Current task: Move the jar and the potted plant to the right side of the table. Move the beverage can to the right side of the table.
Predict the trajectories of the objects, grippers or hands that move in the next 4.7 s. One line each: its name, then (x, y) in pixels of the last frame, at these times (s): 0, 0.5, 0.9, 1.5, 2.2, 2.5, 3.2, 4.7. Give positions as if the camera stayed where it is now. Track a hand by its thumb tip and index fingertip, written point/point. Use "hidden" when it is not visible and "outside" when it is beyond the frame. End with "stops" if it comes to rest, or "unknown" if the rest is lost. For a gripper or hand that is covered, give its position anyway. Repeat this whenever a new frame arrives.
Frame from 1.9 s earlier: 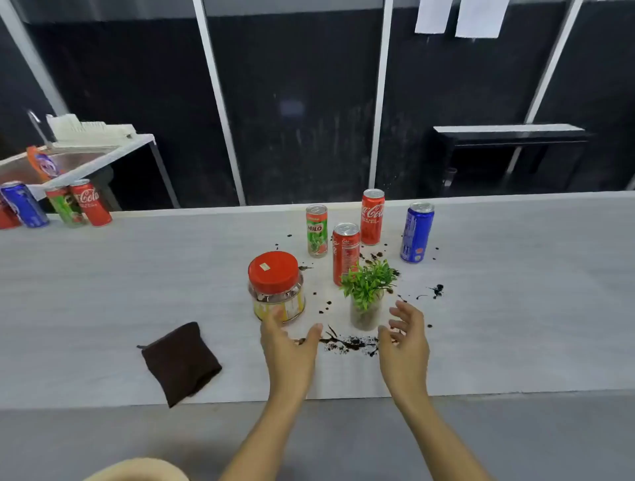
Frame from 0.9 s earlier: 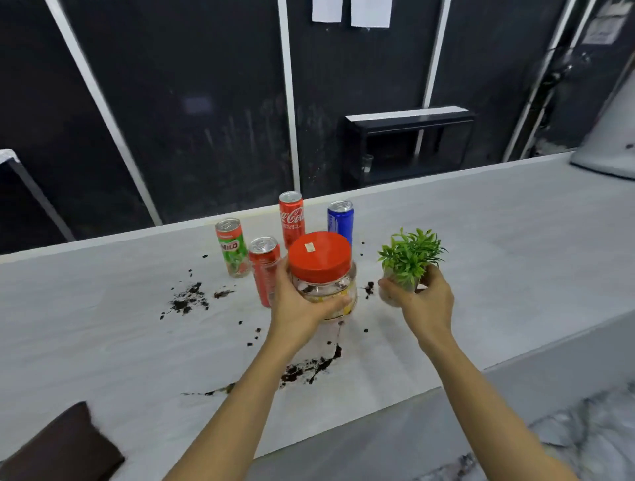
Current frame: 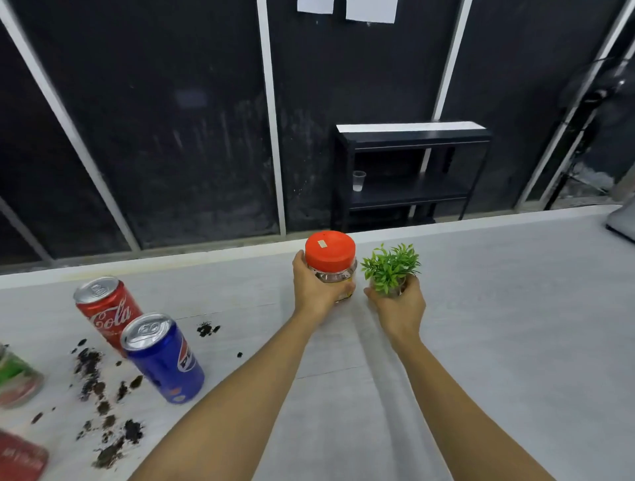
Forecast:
red Coca-Cola can: (18, 458) (18, 458) (18, 458) outside (223, 333) (360, 313) (405, 318) (405, 318)
blue Pepsi can: (164, 359) (164, 359) (164, 359) (154, 359) (338, 350) (465, 350) (490, 357) (490, 357)
green Milo can: (15, 377) (15, 377) (15, 377) (15, 377) (15, 377) (15, 377) (15, 377) (6, 321)
left hand: (358, 286)/(311, 249) (330, 347)/(314, 321) (106, 473)/(106, 463) (2, 480)/outside (247, 361)/(216, 322) (388, 339)/(352, 299) (393, 360)/(362, 322) (16, 345)/outside
right hand: (365, 289)/(390, 275) (370, 349)/(394, 328) (177, 442)/(189, 416) (116, 394)/(174, 350) (317, 368)/(358, 341) (440, 362)/(479, 344) (452, 398)/(499, 381) (101, 319)/(150, 289)

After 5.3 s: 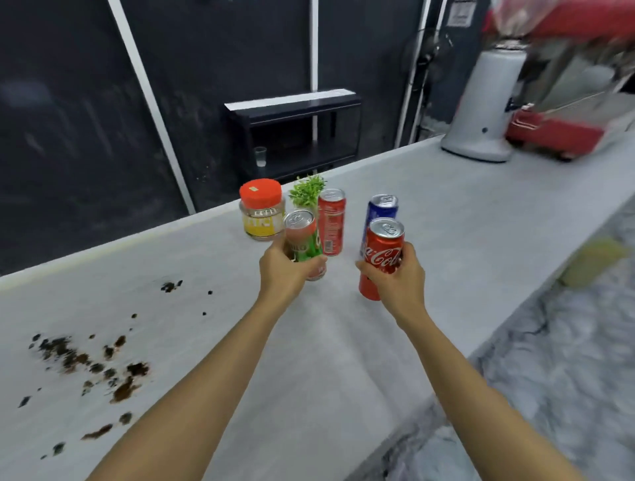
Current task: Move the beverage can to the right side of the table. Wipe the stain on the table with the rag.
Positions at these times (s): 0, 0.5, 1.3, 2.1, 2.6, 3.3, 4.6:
green Milo can: (304, 243) (368, 249) (365, 260) stops
red Coca-Cola can: (381, 258) (429, 265) (406, 289) stops
dark brown rag: outside outside outside outside outside outside (51, 386)
left hand: (326, 260)/(302, 239) (390, 267)/(363, 245) outside outside outside outside (43, 395)/(49, 364)
right hand: (358, 262)/(385, 241) (408, 271)/(437, 247) outside outside outside/(159, 448) (203, 383)/(219, 354) (167, 361)/(184, 335)

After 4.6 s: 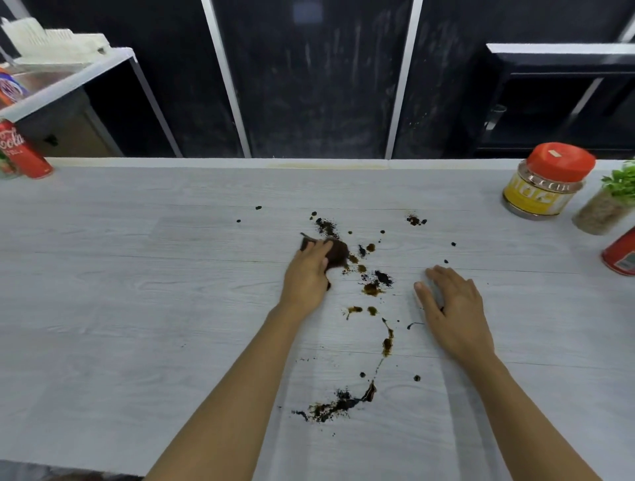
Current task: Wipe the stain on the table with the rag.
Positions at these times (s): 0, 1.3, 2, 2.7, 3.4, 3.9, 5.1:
dark brown rag: (325, 255) (261, 200) (370, 257) (374, 231) (463, 272) (420, 332) (347, 395)
left hand: (323, 259)/(329, 239) (261, 206)/(258, 196) (360, 256)/(377, 244) (361, 227)/(373, 218) (452, 285)/(474, 275) (357, 273)/(371, 281) (237, 328)/(235, 298)
right hand: (421, 287)/(427, 271) (419, 279)/(422, 268) (461, 283)/(464, 264) (470, 290)/(476, 271) (486, 279)/(493, 260) (408, 348)/(397, 319) (351, 368)/(374, 338)

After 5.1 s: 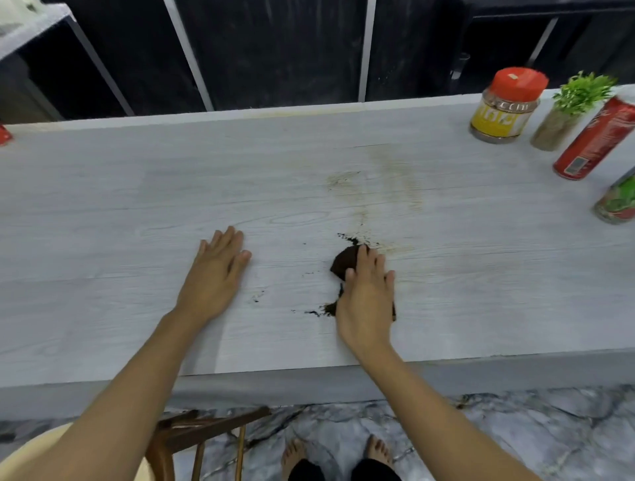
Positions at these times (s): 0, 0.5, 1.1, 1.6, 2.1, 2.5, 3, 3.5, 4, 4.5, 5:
dark brown rag: (355, 273) (309, 274) (405, 232) (425, 197) (343, 161) (335, 189) (333, 255) (261, 276) (299, 288) (257, 296) (232, 287)
left hand: (245, 253)/(238, 232) (226, 243)/(237, 237) (276, 199)/(275, 191) (298, 191)/(293, 174) (298, 190)/(296, 173) (277, 198)/(283, 188) (231, 233)/(239, 222) (196, 234)/(212, 230) (197, 236)/(214, 233) (258, 304)/(280, 280) (235, 296)/(244, 261)
right hand: (353, 269)/(369, 245) (286, 286)/(298, 253) (385, 220)/(416, 212) (419, 190)/(432, 182) (333, 159)/(340, 145) (333, 188)/(324, 173) (337, 240)/(337, 224) (255, 283)/(247, 258) (287, 279)/(298, 268) (312, 253)/(315, 231) (381, 278)/(378, 265)

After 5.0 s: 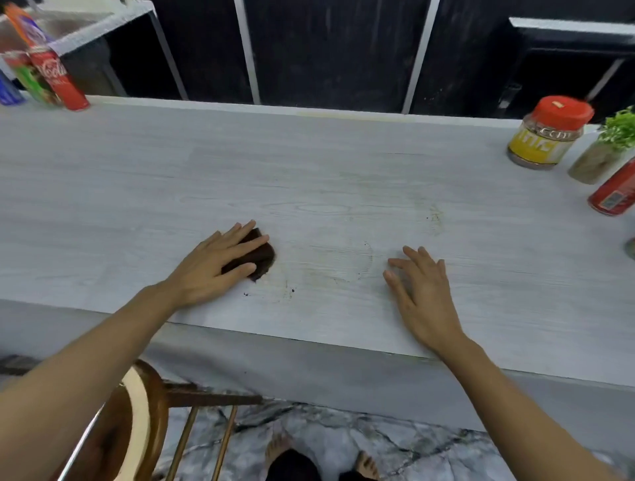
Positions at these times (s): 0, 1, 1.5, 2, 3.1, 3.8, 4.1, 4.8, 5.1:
dark brown rag: (251, 256) (375, 274) (356, 261) (342, 222) (417, 190) (463, 232) (449, 296) (260, 265) (307, 275)
left hand: (252, 264)/(265, 236) (401, 286)/(399, 260) (371, 269)/(376, 245) (354, 227)/(360, 206) (428, 191)/(429, 174) (487, 236)/(477, 213) (456, 304)/(456, 272) (263, 266)/(256, 243) (315, 279)/(317, 253)
right hand: (390, 271)/(390, 262) (436, 240)/(428, 238) (414, 252)/(418, 233) (411, 228)/(419, 214) (484, 237)/(490, 222) (545, 257)/(542, 239) (529, 283)/(521, 263) (437, 281)/(441, 260) (364, 257)/(371, 236)

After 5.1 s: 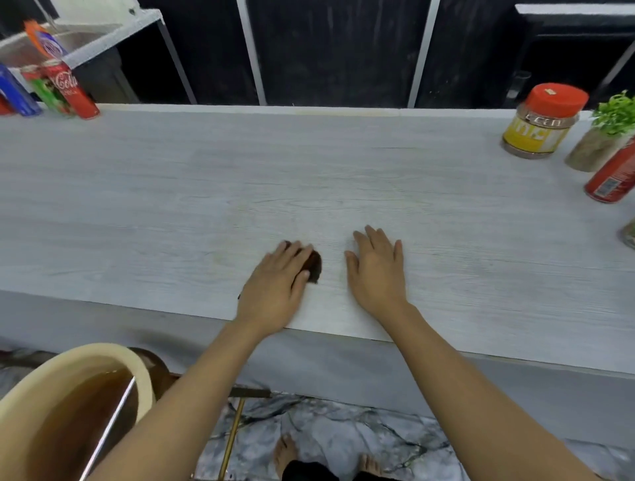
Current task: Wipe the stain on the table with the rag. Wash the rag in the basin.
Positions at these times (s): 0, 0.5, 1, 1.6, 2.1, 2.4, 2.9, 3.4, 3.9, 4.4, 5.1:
dark brown rag: (297, 268) (302, 233) (323, 203) (365, 195) (323, 264) (305, 268) (217, 275) (55, 433) (94, 440) (89, 440) (38, 412)
left hand: (303, 271)/(307, 246) (307, 236)/(310, 214) (329, 202)/(331, 183) (374, 192)/(372, 176) (333, 266)/(328, 240) (302, 263)/(283, 276) (218, 265)/(206, 266) (53, 433)/(32, 447) (100, 451)/(69, 444) (96, 438)/(78, 442) (51, 438)/(40, 430)
right hand: (352, 249)/(359, 229) (358, 244)/(368, 228) (382, 241)/(389, 227) (467, 248)/(470, 235) (467, 246)/(464, 237) (333, 273)/(338, 282) (219, 262)/(230, 258) (57, 422)/(63, 411) (103, 436)/(67, 429) (87, 443)/(83, 432) (20, 395)/(19, 385)

